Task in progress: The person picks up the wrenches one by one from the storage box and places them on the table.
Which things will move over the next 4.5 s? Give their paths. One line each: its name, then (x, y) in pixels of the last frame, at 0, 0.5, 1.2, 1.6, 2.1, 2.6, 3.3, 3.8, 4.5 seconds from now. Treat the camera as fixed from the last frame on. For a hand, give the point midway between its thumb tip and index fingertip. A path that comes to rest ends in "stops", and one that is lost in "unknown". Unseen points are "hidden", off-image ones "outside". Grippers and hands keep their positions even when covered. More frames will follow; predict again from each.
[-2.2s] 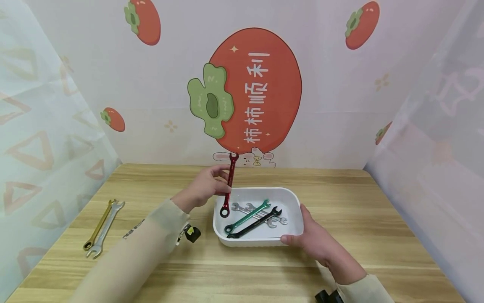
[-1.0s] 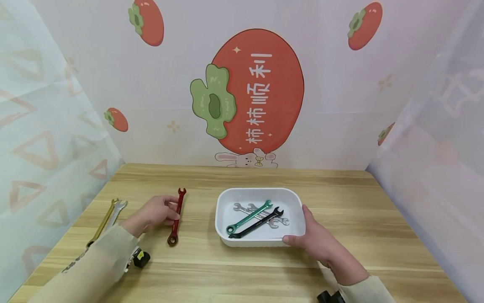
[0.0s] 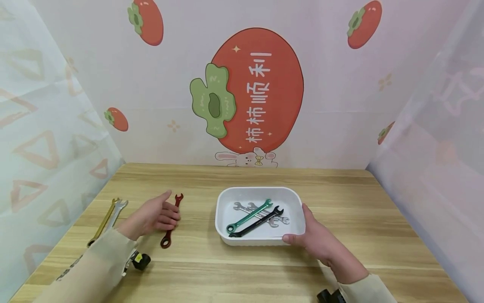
red ratchet wrench: (172, 221) (135, 227) (119, 229) (120, 228) stops
left hand: (173, 202) (136, 207) (123, 210) (162, 190) (235, 183) (257, 199) (259, 211) (255, 214) (251, 214)

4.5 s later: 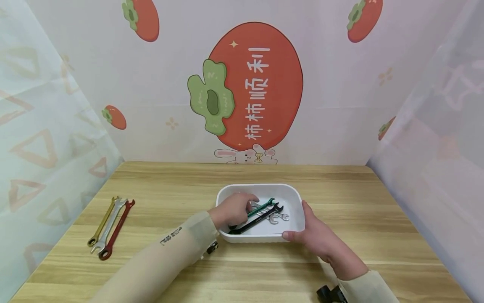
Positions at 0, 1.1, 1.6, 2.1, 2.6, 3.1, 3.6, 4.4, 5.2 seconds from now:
green ratchet wrench: (253, 213) (244, 195) (220, 192) (182, 211) (159, 222) (147, 227) (141, 226) (128, 229) (128, 229)
left hand: (251, 211) (247, 195) (221, 191) (184, 208) (159, 219) (145, 225) (138, 211) (148, 198) (260, 214)

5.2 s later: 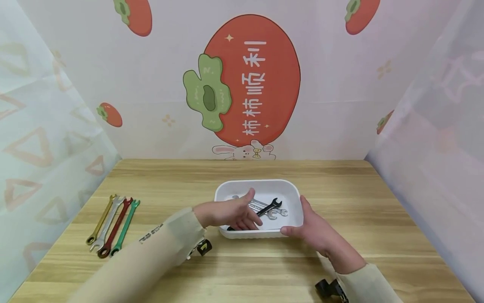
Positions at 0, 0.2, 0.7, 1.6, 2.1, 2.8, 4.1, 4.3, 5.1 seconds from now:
small thin silver wrench: hidden hidden (275, 220) (274, 220) (267, 222) (261, 213) (189, 200) (177, 208) (170, 219)
black ratchet wrench: (257, 215) (257, 215) (252, 213) (249, 208) stops
left hand: (258, 210) (260, 212) (260, 206) (266, 213) (261, 216) (258, 209) (190, 200) (178, 208) (171, 217)

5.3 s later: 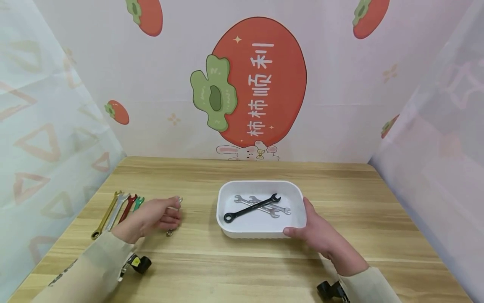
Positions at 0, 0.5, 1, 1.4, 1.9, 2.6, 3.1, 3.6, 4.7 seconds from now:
small thin silver wrench: (174, 216) (155, 221) (138, 222) (136, 221) (138, 219) (144, 214) stops
black ratchet wrench: (252, 208) (252, 208) (252, 208) (252, 208) (252, 208) (252, 208) (254, 208) (254, 209) (251, 197)
left hand: (177, 206) (152, 206) (134, 208) (136, 204) (189, 179) (263, 196) (256, 201) (255, 202) (253, 193)

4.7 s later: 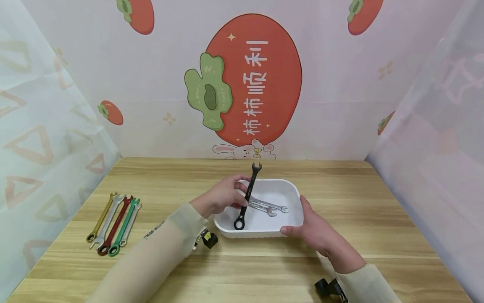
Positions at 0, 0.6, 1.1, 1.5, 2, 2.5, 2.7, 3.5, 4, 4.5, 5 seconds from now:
black ratchet wrench: (248, 196) (221, 194) (183, 212) (178, 223) (180, 221) (165, 227) (152, 230) (135, 229) stops
left hand: (250, 192) (222, 188) (184, 206) (178, 219) (183, 209) (164, 206) (148, 206) (130, 204) (165, 186) (243, 193) (257, 203)

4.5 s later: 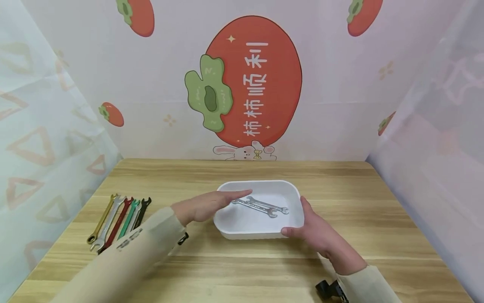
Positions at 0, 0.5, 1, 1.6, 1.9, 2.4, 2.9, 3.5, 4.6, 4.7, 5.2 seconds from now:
silver double open-end wrench: (254, 207) (254, 207) (255, 214) (255, 215) (255, 215) (252, 210) (246, 194) (234, 198) (170, 220) (168, 222) (164, 224)
left hand: (243, 194) (258, 204) (260, 206) (256, 209) (260, 208) (260, 204) (252, 183) (237, 184) (171, 207) (168, 210) (163, 213)

